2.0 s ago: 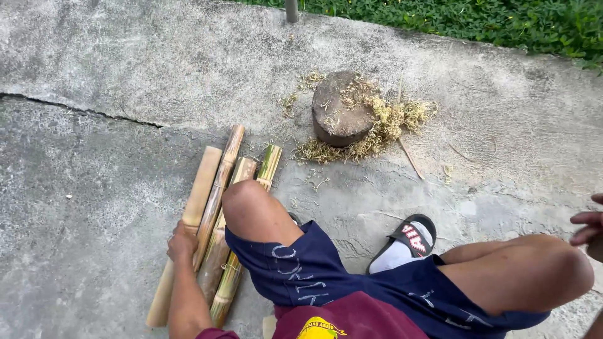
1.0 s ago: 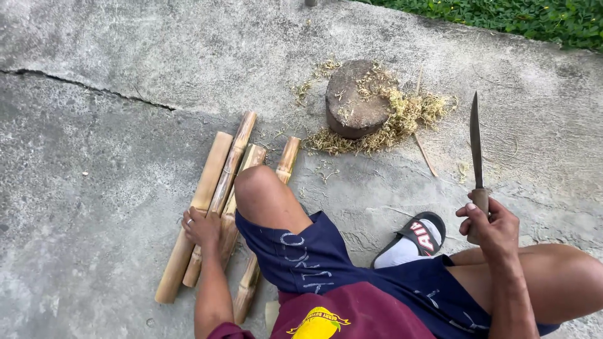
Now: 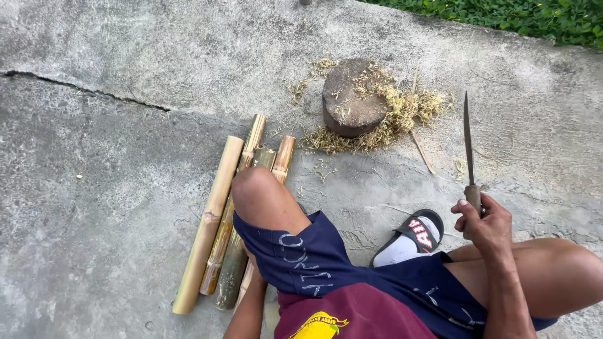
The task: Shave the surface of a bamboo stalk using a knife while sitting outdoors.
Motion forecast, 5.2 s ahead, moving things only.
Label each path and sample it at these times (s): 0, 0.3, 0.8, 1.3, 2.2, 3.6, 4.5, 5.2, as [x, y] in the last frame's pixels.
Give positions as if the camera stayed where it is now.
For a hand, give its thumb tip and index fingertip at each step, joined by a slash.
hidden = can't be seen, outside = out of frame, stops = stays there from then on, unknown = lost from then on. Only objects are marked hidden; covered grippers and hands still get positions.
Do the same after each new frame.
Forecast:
long knife: [470, 163] [469, 163] [468, 163] [466, 163] [472, 161] [459, 153] [433, 160] [316, 111]
thick mottled bamboo stalk: [236, 254] [235, 250] [248, 218] [195, 148] [324, 35] [313, 108] [339, 70] [334, 82]
left hand: [257, 235]/[242, 227] [255, 228]/[237, 219] [244, 219]/[233, 217] [208, 154]/[182, 139] [351, 82]/[316, 40] [306, 75]/[346, 89] [260, 58]/[191, 30] [257, 104]/[207, 77]
right hand: [463, 201]/[462, 198] [462, 202]/[463, 197] [461, 202]/[466, 193] [457, 202]/[459, 197] [460, 201]/[467, 193] [452, 197]/[466, 183] [429, 192]/[433, 175] [345, 161]/[344, 154]

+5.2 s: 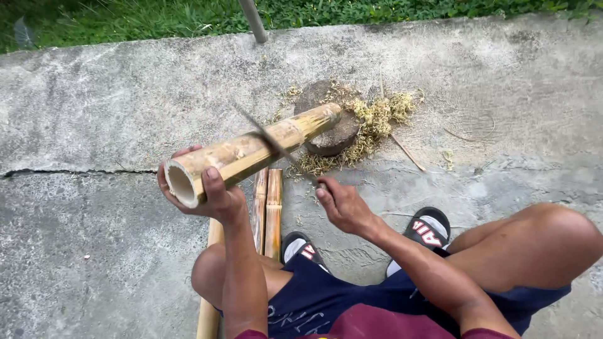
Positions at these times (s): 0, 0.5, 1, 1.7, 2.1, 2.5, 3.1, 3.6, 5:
long knife: [281, 151] [272, 154] [284, 142] [286, 143] [280, 153] [275, 155] [289, 152] [307, 131] [274, 155]
thick mottled bamboo stalk: [254, 151] [259, 149] [267, 151] [268, 150] [268, 154] [264, 154] [268, 160] [271, 153] [268, 154]
left hand: [208, 174]/[160, 161] [212, 176]/[166, 160] [228, 183]/[179, 168] [228, 183]/[180, 167] [229, 182]/[179, 165] [218, 177]/[171, 168] [229, 183]/[180, 172] [234, 184]/[185, 172] [229, 174]/[180, 174]
right hand: [319, 192]/[319, 183] [311, 195]/[313, 187] [317, 186]/[319, 181] [321, 183]/[323, 178] [324, 183]/[329, 182] [312, 197]/[316, 193] [320, 190]/[325, 191] [329, 175]/[329, 175] [320, 185]/[323, 185]

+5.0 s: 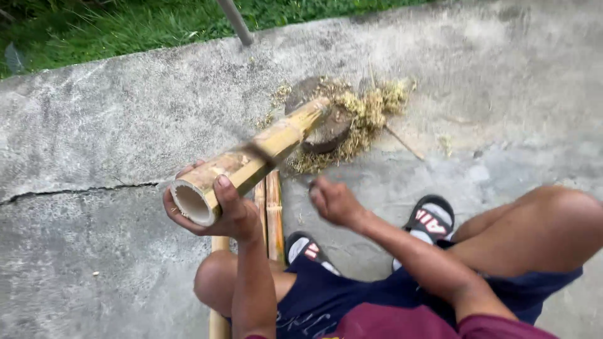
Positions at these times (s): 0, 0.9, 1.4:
long knife: [266, 156] [267, 158] [282, 142]

